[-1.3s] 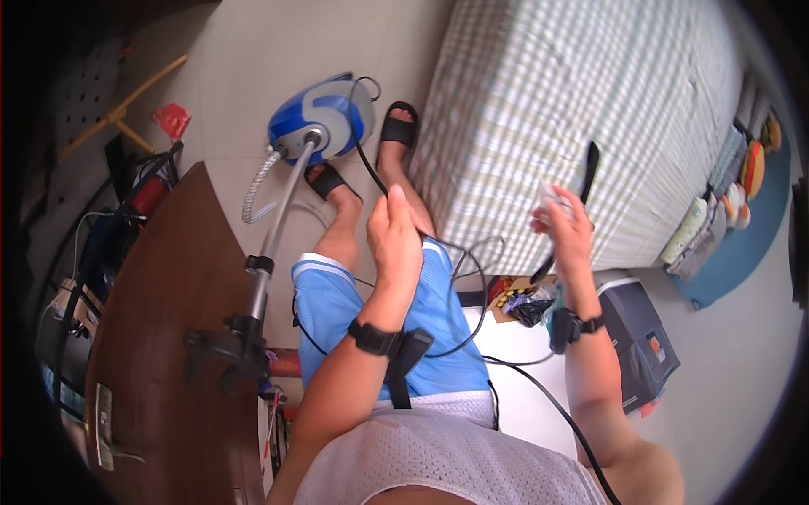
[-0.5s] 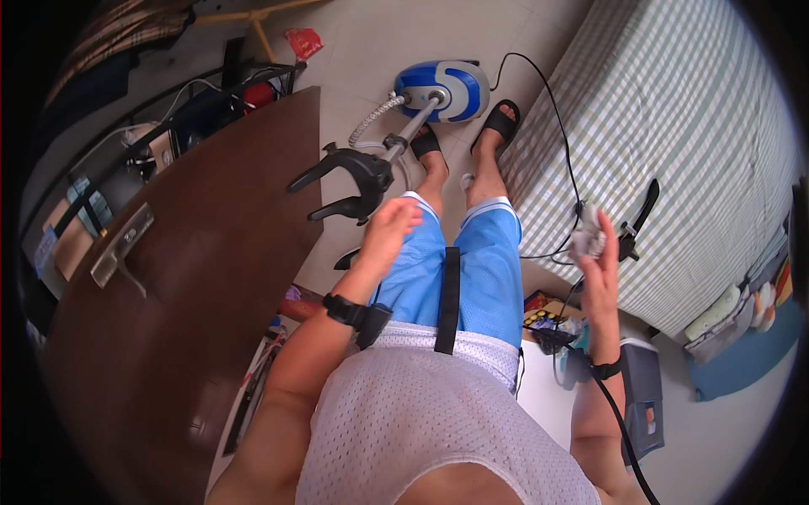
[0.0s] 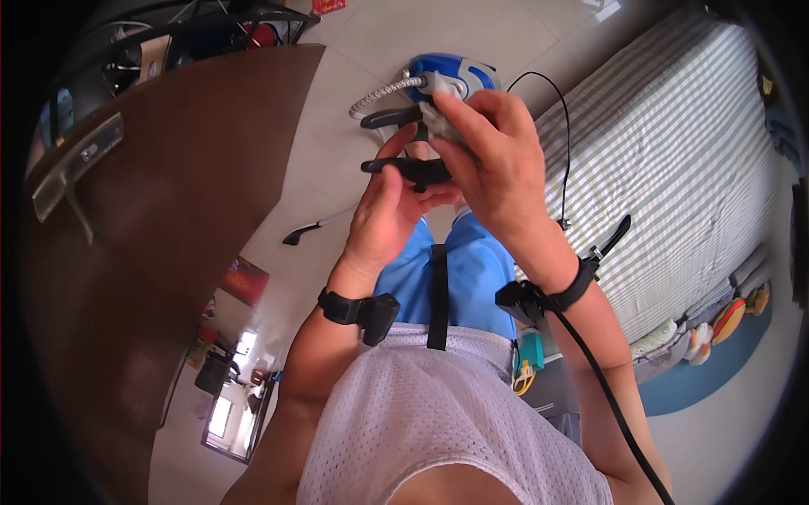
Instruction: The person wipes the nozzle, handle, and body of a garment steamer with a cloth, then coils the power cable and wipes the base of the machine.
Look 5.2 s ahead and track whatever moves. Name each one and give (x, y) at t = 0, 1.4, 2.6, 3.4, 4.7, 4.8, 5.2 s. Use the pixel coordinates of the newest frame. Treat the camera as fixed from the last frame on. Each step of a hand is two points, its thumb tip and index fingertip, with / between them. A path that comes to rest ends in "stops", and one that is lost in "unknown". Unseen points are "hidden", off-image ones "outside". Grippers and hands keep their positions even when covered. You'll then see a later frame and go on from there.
white cleaning cloth: (439, 111) (439, 90) hidden (436, 111) (435, 169) (421, 161) (425, 203)
left hand: (385, 165)/(417, 130) (406, 163)/(423, 160) (428, 186)/(430, 175) (420, 172)/(424, 169) (365, 149)/(439, 145) (372, 160)/(423, 147) (352, 154)/(437, 144)
right hand: (445, 151)/(448, 103) (450, 109)/(456, 91) (387, 165)/(367, 140) (450, 143)/(445, 111) (432, 202)/(432, 170) (417, 198)/(416, 167) (421, 239)/(424, 209)

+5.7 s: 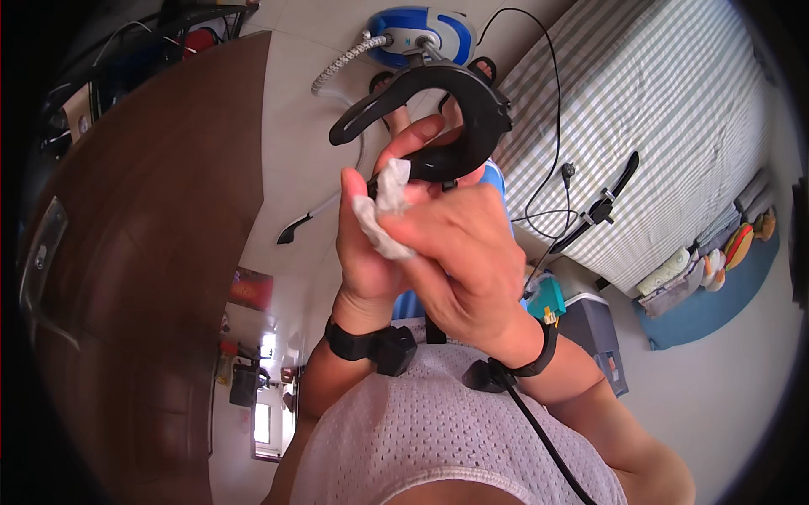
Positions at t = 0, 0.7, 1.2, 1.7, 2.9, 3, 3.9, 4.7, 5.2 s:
white cleaning cloth: (383, 208) (462, 151) (414, 154) (453, 123) (501, 64) (488, 67) (503, 106) (383, 73) (349, 127)
left hand: (338, 160)/(443, 113) (314, 186)/(421, 121) (392, 172)/(401, 119) (396, 162)/(423, 124) (449, 175)/(405, 108) (450, 171)/(417, 117) (400, 176)/(390, 144) (405, 165)/(382, 121) (421, 166)/(408, 134)
right hand: (406, 248)/(392, 221) (483, 188)/(480, 154) (445, 193)/(431, 150) (502, 129)/(468, 105) (508, 61)/(494, 45) (471, 106)/(479, 76) (511, 128)/(508, 103) (392, 80)/(371, 56) (382, 117)/(335, 83)

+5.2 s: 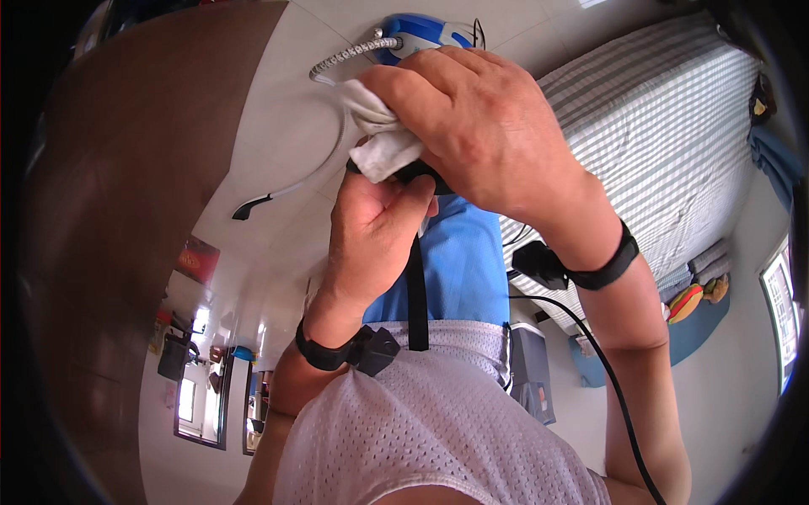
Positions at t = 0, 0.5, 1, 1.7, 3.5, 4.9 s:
white cleaning cloth: (379, 129) (399, 89) (490, 162) (416, 129) (465, 171) (394, 293)
left hand: (427, 182)/(421, 148) (436, 180)/(427, 139) (431, 180)/(401, 111) (434, 179)/(415, 137) (410, 195)/(397, 134) (323, 179)/(352, 147)
right hand: (412, 128)/(382, 81) (435, 101)/(417, 27) (492, 176)/(518, 118) (438, 171)/(427, 147) (481, 219)/(480, 183) (417, 306)/(427, 291)

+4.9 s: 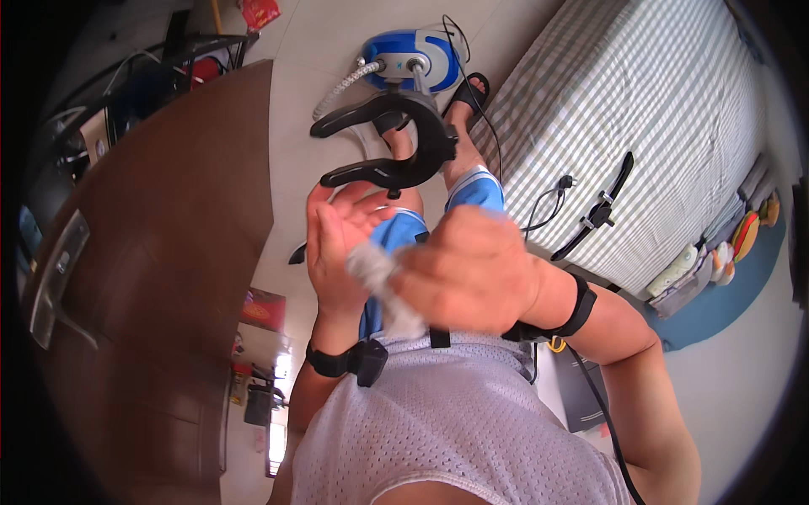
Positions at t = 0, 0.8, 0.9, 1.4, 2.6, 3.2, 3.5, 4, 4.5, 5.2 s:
white cleaning cloth: (383, 285) (410, 126) (445, 154) (447, 105) (490, 239) (472, 194) (482, 196) (468, 203) (403, 241) (415, 191)
black steamer hanger with clips: (600, 212) (600, 212) (600, 212) (600, 212) (600, 212) (600, 212) (593, 214) (623, 197) (558, 127) (498, 139)
left hand: (321, 206)/(340, 173) (418, 181)/(385, 150) (429, 191)/(397, 158) (416, 177)/(390, 155) (497, 240)/(511, 208) (481, 195)/(475, 190) (491, 199)/(483, 194) (483, 207)/(476, 199) (404, 241)/(406, 234) (443, 178)/(396, 123)
right hand: (412, 294)/(407, 277) (417, 119)/(419, 121) (458, 151)/(457, 145) (463, 125)/(452, 103) (498, 238)/(474, 216) (591, 220)/(587, 233) (602, 208)/(585, 221) (624, 197)/(620, 197) (533, 153)/(535, 116) (514, 161)/(497, 130)

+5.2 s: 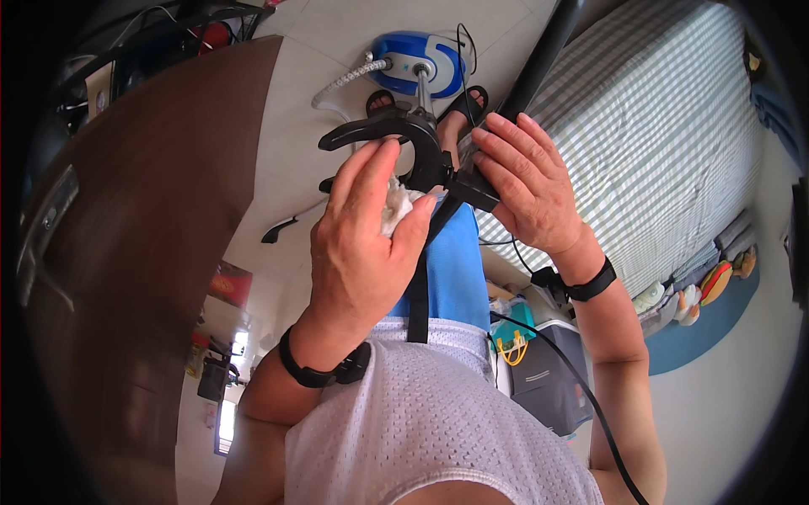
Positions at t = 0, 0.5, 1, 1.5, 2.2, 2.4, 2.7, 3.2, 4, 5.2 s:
white cleaning cloth: (398, 206) (402, 192) (392, 194) (393, 190) (366, 193) (364, 263) (420, 286) (463, 300) (475, 295) (439, 298)
black power cord with plug: (496, 242) (496, 242) (496, 242) (496, 242) (496, 242) (496, 242) (546, 210) (544, 255) (485, 280) (449, 294)
black steamer hanger with clips: (483, 170) (480, 168) (468, 174) (460, 172) (440, 141) stops
left hand: (426, 197)/(392, 141) (442, 189)/(404, 150) (421, 194)/(398, 151) (433, 190)/(402, 155) (386, 192)/(376, 151) (366, 237)/(360, 211) (437, 278)/(428, 256) (457, 315)/(477, 263) (483, 301)/(485, 281) (444, 291)/(451, 285)
right hand: (494, 188)/(483, 159) (491, 182)/(481, 157) (485, 181)/(472, 159) (480, 176)/(465, 151) (583, 190)/(593, 180) (562, 228)/(559, 229) (529, 211)/(530, 213) (516, 248)/(510, 248) (472, 313)/(472, 314) (441, 322)/(439, 318)

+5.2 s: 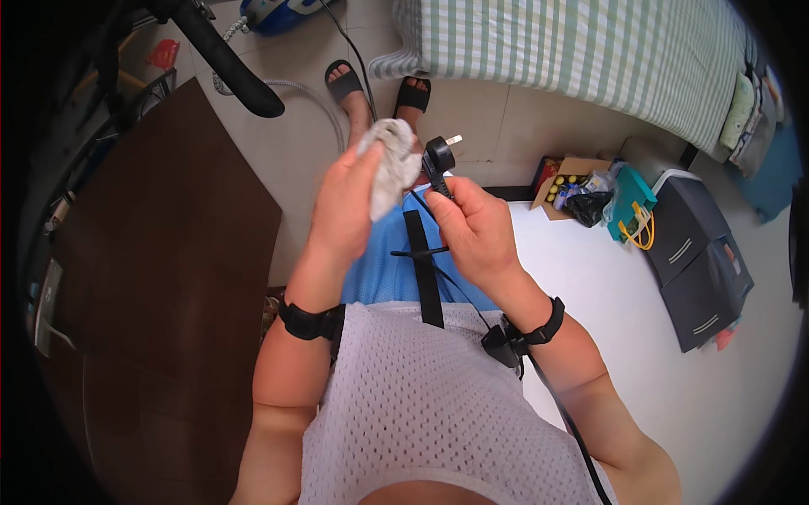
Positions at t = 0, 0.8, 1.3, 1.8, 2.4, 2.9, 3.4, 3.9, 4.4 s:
white cleaning cloth: (391, 162) (389, 177) (396, 170) (414, 193) (412, 188) (380, 164) (392, 156) (390, 147) (408, 160)
black power cord with plug: (439, 157) (433, 162) (423, 189) (439, 171) (434, 164) (409, 182) (422, 175) (443, 137) (431, 153)
left hand: (379, 143)/(403, 133) (384, 162)/(406, 144) (401, 169)/(417, 162) (419, 189)/(425, 161) (407, 176)/(418, 153) (392, 150)/(416, 151) (405, 158)/(416, 146) (397, 135)/(415, 118) (418, 161)/(415, 127)
right hand: (431, 201)/(434, 199) (424, 205)/(427, 199) (414, 236)/(426, 229) (426, 220)/(430, 202) (426, 209)/(428, 189) (406, 225)/(414, 213) (408, 227)/(423, 215) (468, 159)/(452, 176) (451, 158)/(438, 182)

